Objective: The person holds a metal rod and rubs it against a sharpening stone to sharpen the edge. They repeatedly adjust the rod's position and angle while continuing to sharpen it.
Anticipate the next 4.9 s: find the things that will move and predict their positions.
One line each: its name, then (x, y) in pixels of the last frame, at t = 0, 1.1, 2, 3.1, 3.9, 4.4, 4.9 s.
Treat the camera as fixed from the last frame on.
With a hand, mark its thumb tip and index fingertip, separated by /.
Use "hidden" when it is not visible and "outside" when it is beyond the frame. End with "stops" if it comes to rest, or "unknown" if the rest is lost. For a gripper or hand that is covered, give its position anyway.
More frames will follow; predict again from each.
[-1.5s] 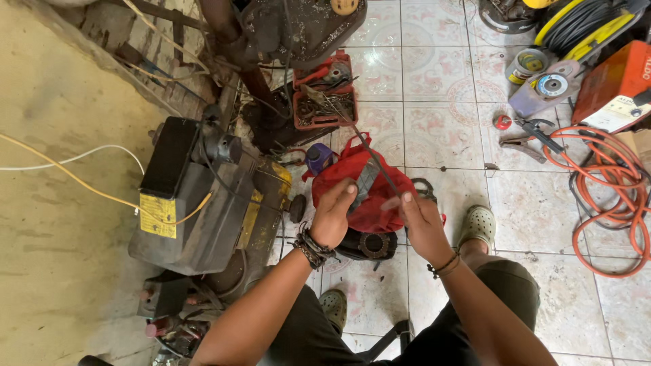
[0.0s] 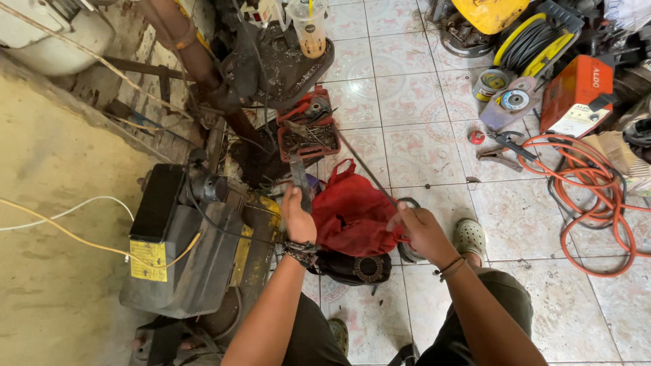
thin dark metal blade: (368, 172) (348, 175) (345, 177) (345, 181) (336, 196) (336, 199) (332, 192)
flat grey sharpening stone: (300, 183) (355, 184) (341, 198) (353, 198) (321, 190) (323, 194) (331, 193)
left hand: (300, 192)/(308, 199) (355, 199)/(351, 209) (333, 212)/(343, 209) (347, 217)/(353, 214) (330, 194)/(329, 203) (326, 192)/(327, 200) (332, 196)/(335, 208)
right hand: (400, 203)/(397, 235) (379, 198)/(382, 235) (381, 207)/(369, 234) (376, 208)/(366, 234) (371, 213)/(373, 246) (366, 216)/(380, 246) (364, 211)/(371, 243)

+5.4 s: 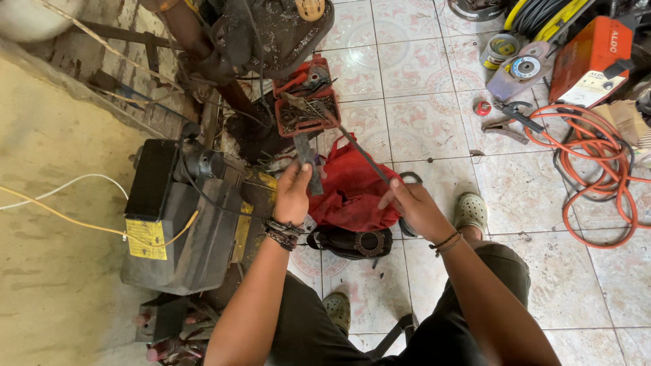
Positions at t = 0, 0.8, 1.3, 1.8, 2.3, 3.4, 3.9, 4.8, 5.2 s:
thin dark metal blade: (358, 147) (348, 167) (350, 170) (346, 170) (366, 134) (345, 171) (365, 170) (414, 114) (390, 115)
flat grey sharpening stone: (307, 164) (339, 155) (348, 163) (318, 157) (336, 154) (341, 153) (295, 151) (386, 170) (376, 172)
left hand: (306, 163)/(317, 173) (347, 167)/(345, 163) (356, 177)/(360, 169) (325, 166)/(325, 153) (340, 167)/(338, 150) (344, 178)/(344, 156) (299, 165)/(303, 166) (382, 205)/(384, 183) (361, 185)/(364, 164)
right hand: (393, 179)/(379, 208) (380, 187)/(382, 217) (376, 187)/(382, 218) (375, 184)/(389, 214) (405, 174)/(388, 194) (363, 177)/(375, 209) (379, 175)/(401, 208) (393, 163)/(389, 165) (377, 179)/(378, 178)

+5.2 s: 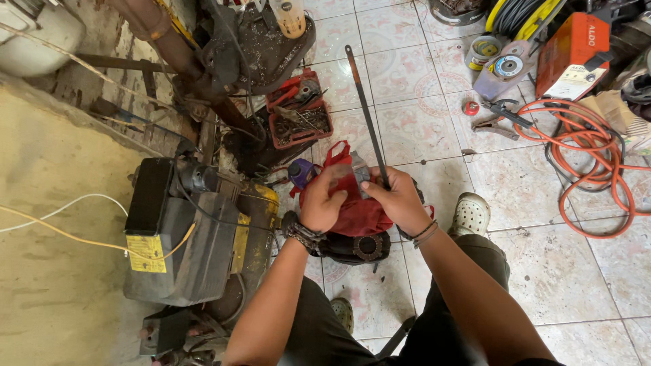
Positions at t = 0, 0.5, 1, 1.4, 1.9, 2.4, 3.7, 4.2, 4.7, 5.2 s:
thin dark metal blade: (367, 120) (343, 144) (323, 194) (371, 185) (361, 119) (359, 123) (343, 137) (328, 170) (325, 166) (315, 168)
flat grey sharpening stone: (360, 175) (354, 198) (356, 216) (350, 195) (343, 157) (346, 158) (320, 171) (315, 170) (316, 169) (297, 167)
left hand: (347, 189)/(348, 168) (348, 188)/(356, 168) (355, 221)/(356, 225) (349, 193)/(348, 195) (346, 175)/(344, 168) (360, 180)/(350, 171) (326, 173)/(318, 193) (323, 170)/(315, 192) (328, 170)/(327, 186) (311, 167)/(312, 179)
right hand: (360, 182)/(362, 181) (353, 198)/(354, 201) (358, 228)/(374, 228) (357, 197)/(368, 194) (358, 175)/(354, 167) (362, 177)/(353, 175) (376, 173)/(363, 191) (351, 187)/(351, 206) (352, 185)/(353, 208) (346, 193)/(350, 210)

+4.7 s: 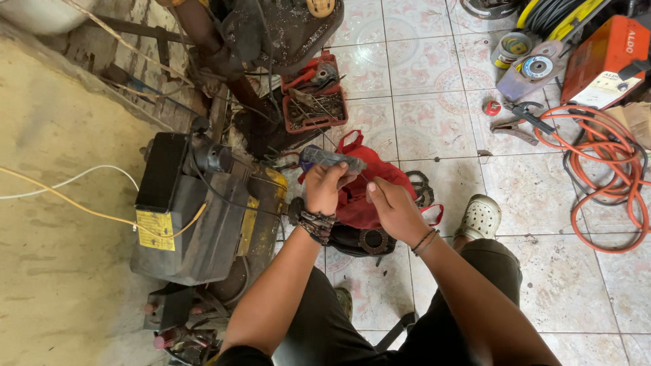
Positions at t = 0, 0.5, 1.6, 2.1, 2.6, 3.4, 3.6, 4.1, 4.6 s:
thin dark metal blade: (346, 158) (335, 159) (332, 156) (327, 154) (325, 155) (326, 154) (325, 151) (324, 153) (327, 143)
flat grey sharpening stone: (335, 160) (314, 156) (322, 160) (314, 157) (311, 157) (318, 159) (323, 160) (318, 159) (325, 161)
left hand: (347, 161)/(344, 177) (328, 157)/(328, 168) (337, 162)/(339, 169) (330, 154)/(322, 167) (324, 156)/(319, 170) (325, 156)/(325, 165) (330, 160)/(331, 167) (326, 158)/(325, 164) (338, 162)/(333, 175)
right hand: (373, 180)/(371, 203) (366, 187)/(367, 205) (364, 188)/(366, 205) (363, 188)/(363, 209) (362, 187)/(360, 208) (362, 187)/(357, 207) (362, 186)/(357, 202) (361, 188)/(355, 204) (365, 184)/(360, 205)

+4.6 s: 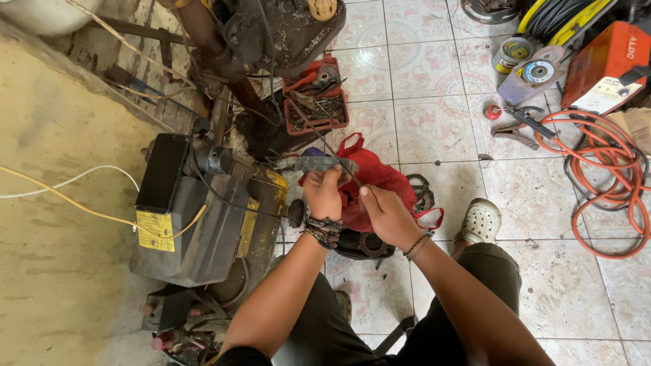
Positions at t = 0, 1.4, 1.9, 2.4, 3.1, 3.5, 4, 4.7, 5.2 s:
thin dark metal blade: (328, 145) (335, 151) (333, 144) (334, 138) (337, 138) (390, 112) (369, 122) (336, 146) (337, 154)
flat grey sharpening stone: (325, 164) (328, 165) (329, 166) (333, 167) (334, 168) (331, 160) (347, 167) (332, 161) (331, 162)
left hand: (339, 165)/(334, 178) (345, 170)/(336, 185) (347, 174)/(338, 164) (349, 174)/(343, 181) (356, 173)/(350, 179) (341, 164)/(338, 187) (352, 170)/(346, 183) (337, 166)/(333, 183) (344, 165)/(340, 176)
right hand: (365, 187)/(360, 208) (371, 181)/(369, 209) (369, 182)/(368, 210) (372, 179)/(369, 208) (373, 178)/(366, 204) (393, 175)/(376, 178) (370, 183)/(369, 161) (372, 186)/(363, 210) (371, 185)/(364, 211)

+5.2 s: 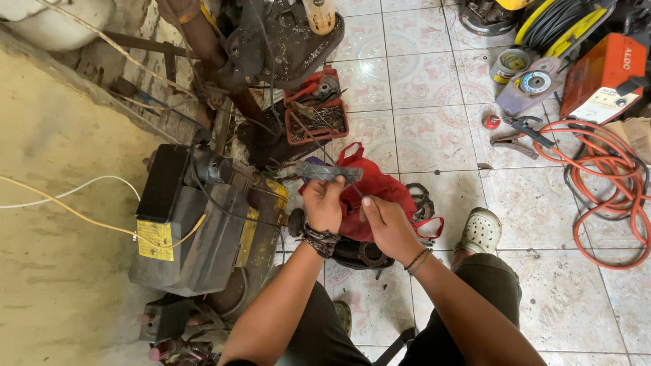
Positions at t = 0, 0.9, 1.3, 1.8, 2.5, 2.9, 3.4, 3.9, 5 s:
thin dark metal blade: (336, 165) (334, 159) (332, 151) (338, 154) (340, 154) (333, 161) (332, 161) (335, 158) (340, 152)
left hand: (343, 176)/(339, 186) (347, 182)/(340, 201) (348, 188)/(345, 182) (349, 189)/(343, 178) (344, 171)/(338, 192) (338, 173)/(334, 192) (338, 171)/(331, 194) (345, 179)/(342, 187) (341, 169)/(337, 193)

